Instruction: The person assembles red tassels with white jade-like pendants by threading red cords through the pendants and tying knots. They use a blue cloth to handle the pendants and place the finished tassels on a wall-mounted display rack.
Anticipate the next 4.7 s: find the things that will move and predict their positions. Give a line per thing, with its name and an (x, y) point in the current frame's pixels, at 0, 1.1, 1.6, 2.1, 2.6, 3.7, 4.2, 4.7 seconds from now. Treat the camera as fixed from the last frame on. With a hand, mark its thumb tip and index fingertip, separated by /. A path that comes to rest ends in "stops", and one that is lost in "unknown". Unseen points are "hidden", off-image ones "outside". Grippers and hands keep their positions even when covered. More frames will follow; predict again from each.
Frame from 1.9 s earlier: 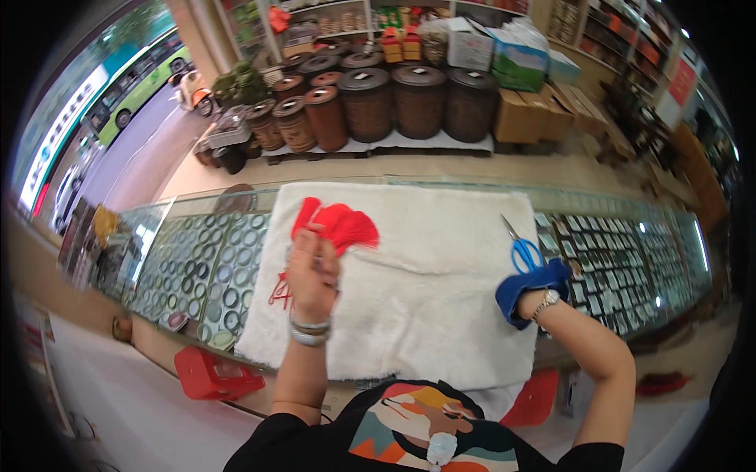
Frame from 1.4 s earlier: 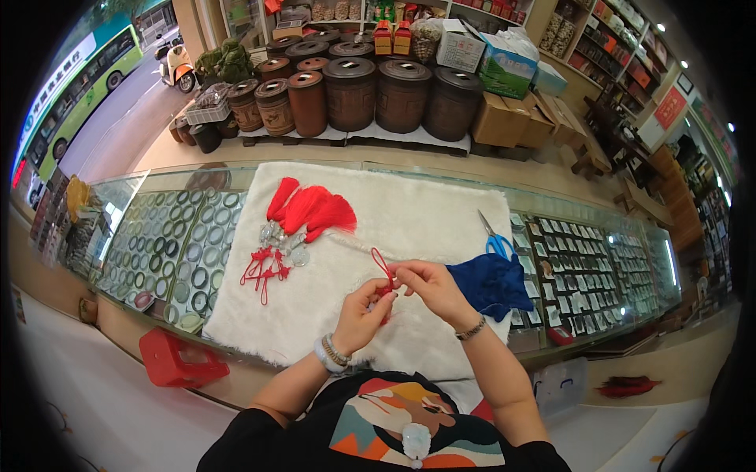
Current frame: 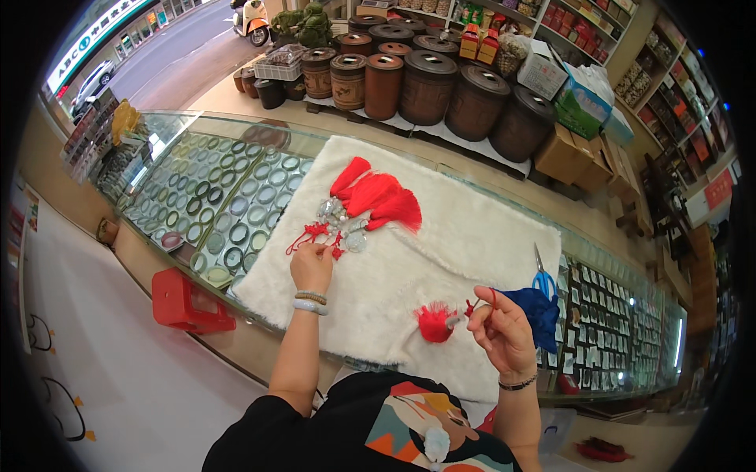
bunch of red tassels with carved jade pendants: (446, 320) (428, 326) (429, 324) (432, 322) (406, 290) (399, 315) (393, 298) (395, 310)
red tassel with jade pendant: (364, 232) (394, 269) (394, 265) (409, 285) hidden hidden hidden hidden
red tassel with jade pendant: hidden (366, 236) (366, 236) (366, 235) (393, 253) hidden hidden hidden
red tassel with jade pendant: hidden hidden hidden hidden (357, 211) (351, 228) (364, 281) hidden
left hand: (330, 248)/(324, 252) (430, 304)/(435, 296) (399, 291)/(408, 287) (294, 252)/(295, 250) (399, 313)/(399, 306) (342, 277)/(339, 273) (394, 316)/(403, 308) (303, 261)/(299, 262)
right hand: (498, 310)/(477, 288) (431, 301)/(433, 294) (427, 305)/(424, 306) (461, 311)/(447, 312) (419, 328)/(412, 300) (426, 327)/(413, 316) (409, 322)/(410, 316) (442, 321)/(417, 317)

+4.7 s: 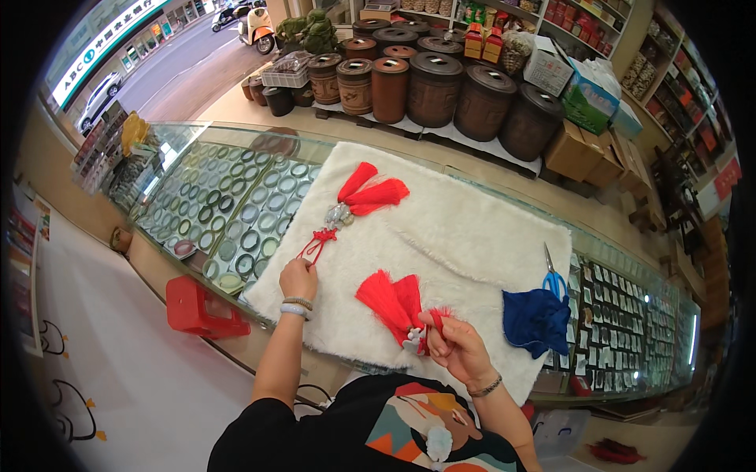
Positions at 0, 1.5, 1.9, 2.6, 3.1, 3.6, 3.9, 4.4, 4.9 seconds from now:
bunch of red tassels with carved jade pendants: (400, 314) (397, 311) (393, 309) (393, 308) (395, 308) (412, 309) (486, 349) (573, 424) (552, 468)
pair of red tassels with jade pendants: (346, 206) (346, 206) (348, 207) (346, 208) (344, 210) (340, 231) (397, 309) hidden hidden
left hand: (313, 266)/(309, 268) (381, 288)/(384, 287) (311, 250)/(310, 248) (291, 255)/(293, 254) (291, 259)/(292, 255) (313, 233)/(316, 240) (380, 250)/(389, 255) (562, 415)/(584, 397) (558, 467)/(557, 465)
right hand: (448, 325)/(423, 321) (433, 320)/(423, 320) (439, 321)/(421, 322) (441, 322)/(424, 325) (441, 324)/(425, 327) (464, 332)/(448, 307) (532, 363)/(518, 312) (577, 462)/(587, 402) outside/(561, 456)

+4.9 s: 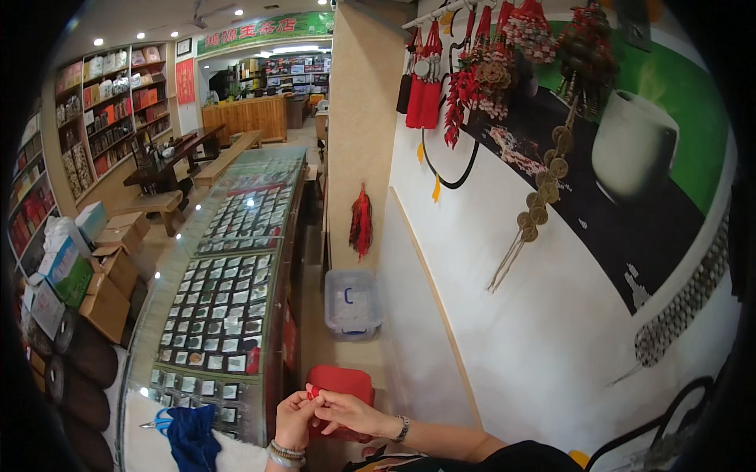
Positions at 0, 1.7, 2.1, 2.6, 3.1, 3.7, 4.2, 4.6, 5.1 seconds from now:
bunch of red tassels with carved jade pendants: (319, 407) (386, 192) (410, 89) (425, 66) (433, 67) (437, 72) (439, 82) stops
left hand: (318, 398)/(317, 397) (385, 162)/(401, 154) (419, 35)/(428, 39) (442, 6)/(440, 8) (449, 9)/(448, 8) (461, 14)/(449, 18) (460, 22)/(453, 24) stops
right hand: (318, 408)/(306, 397) (379, 201)/(389, 182) (401, 90)/(429, 75) (420, 52)/(441, 48) (428, 54)/(449, 50) (436, 58)/(454, 57) (437, 72)/(454, 69) (441, 77)/(454, 71) (442, 79)/(456, 73)

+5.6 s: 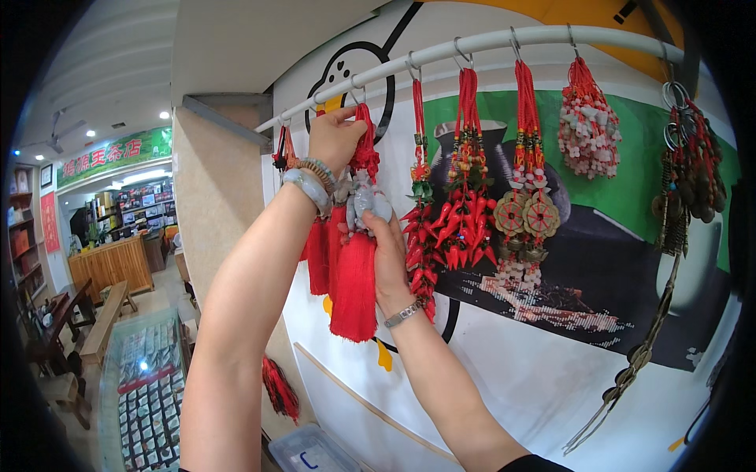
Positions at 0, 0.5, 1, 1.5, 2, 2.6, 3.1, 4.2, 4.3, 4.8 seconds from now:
bunch of red tassels with carved jade pendants: (358, 219) (357, 219) (354, 217) (369, 211) (370, 212) (377, 212) (381, 210) (366, 245) (361, 213) (361, 213)
left hand: (365, 124)/(361, 112) (360, 121)/(372, 120) (358, 125)/(359, 127) (365, 124)/(367, 127) (363, 122)/(367, 125) (369, 107)/(375, 112) (371, 118)/(373, 122) (334, 206)/(317, 181) (323, 227)/(302, 204) (315, 271)/(299, 251)
right hand: (368, 213)/(361, 200) (369, 202)/(380, 184) (358, 142)/(364, 144) (377, 129)/(369, 134) (375, 119)/(366, 129) (376, 123)/(378, 120) (371, 113)/(376, 113) (318, 158)/(345, 123) (286, 213)/(305, 165) (371, 457)/(358, 445)

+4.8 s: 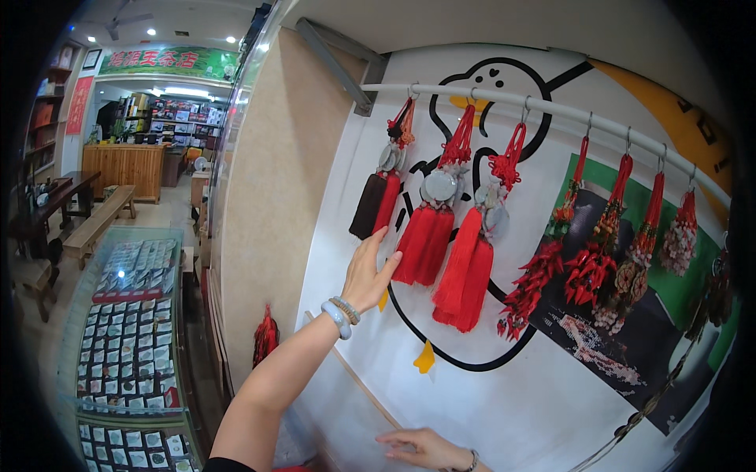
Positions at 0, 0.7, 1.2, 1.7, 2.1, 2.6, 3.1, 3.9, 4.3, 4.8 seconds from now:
left hand: (398, 256)/(383, 229) (405, 260)/(408, 247) (421, 148)/(423, 139) (466, 98)/(458, 80) (465, 94)/(453, 87) (461, 93)/(462, 83) (520, 80)/(513, 93) (578, 98)/(578, 103) (580, 99)/(579, 115) (476, 58)/(469, 61)
right hand: (391, 456)/(379, 441) outside/(384, 471) outside outside outside outside outside outside outside outside

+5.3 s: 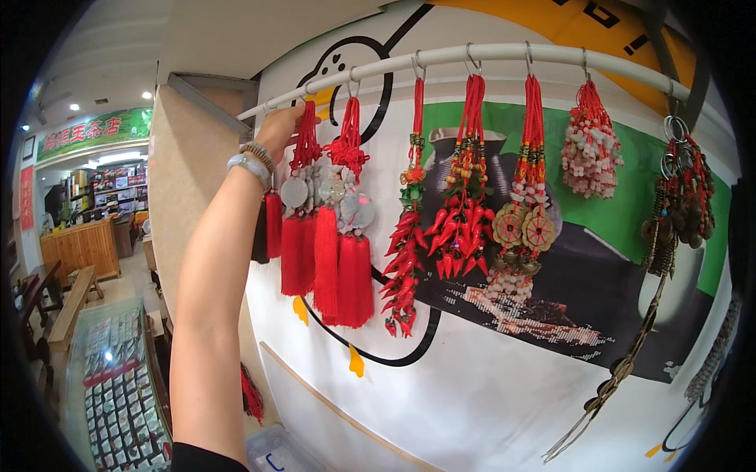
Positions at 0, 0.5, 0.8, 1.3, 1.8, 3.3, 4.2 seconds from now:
bunch of red tassels with round jade discs: (298, 199) (297, 198) (295, 197) (294, 204) (289, 196) outside hidden
left hand: (300, 104)/(313, 112) (301, 110)/(310, 113) (302, 106)/(305, 114) (305, 110)/(309, 119) (308, 111)/(315, 119) (171, 451)/(169, 456) unknown
right hand: outside outside outside (305, 150)/(308, 121) (322, 96)/(315, 99) (234, 439)/outside unknown

